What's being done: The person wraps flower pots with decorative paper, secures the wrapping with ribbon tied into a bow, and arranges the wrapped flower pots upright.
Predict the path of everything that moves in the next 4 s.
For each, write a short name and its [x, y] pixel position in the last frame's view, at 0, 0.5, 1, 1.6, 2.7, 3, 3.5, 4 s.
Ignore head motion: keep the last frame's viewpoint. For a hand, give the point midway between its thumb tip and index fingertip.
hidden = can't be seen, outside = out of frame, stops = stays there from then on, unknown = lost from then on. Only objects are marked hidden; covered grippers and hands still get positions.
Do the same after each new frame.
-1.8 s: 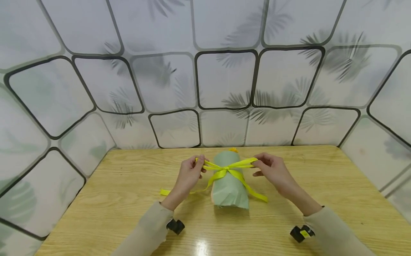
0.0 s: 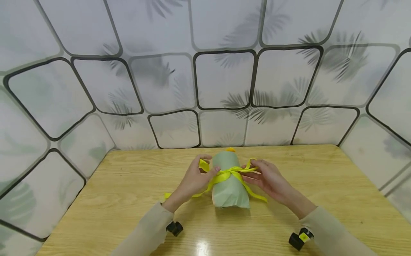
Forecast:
yellow flower pot wrapped in green paper: [229, 181] [230, 181] [230, 181] [229, 181] [228, 170] [228, 158] [224, 156] [226, 164]
yellow ribbon: [229, 171] [230, 171] [230, 171] [230, 171] [231, 173] [229, 173] [225, 176] [226, 184]
left hand: [215, 164] [216, 182] [216, 186] [216, 185] [219, 182] [217, 169] [214, 170] [215, 176]
right hand: [250, 163] [243, 174] [240, 179] [240, 180] [237, 180] [235, 171] [233, 170] [234, 175]

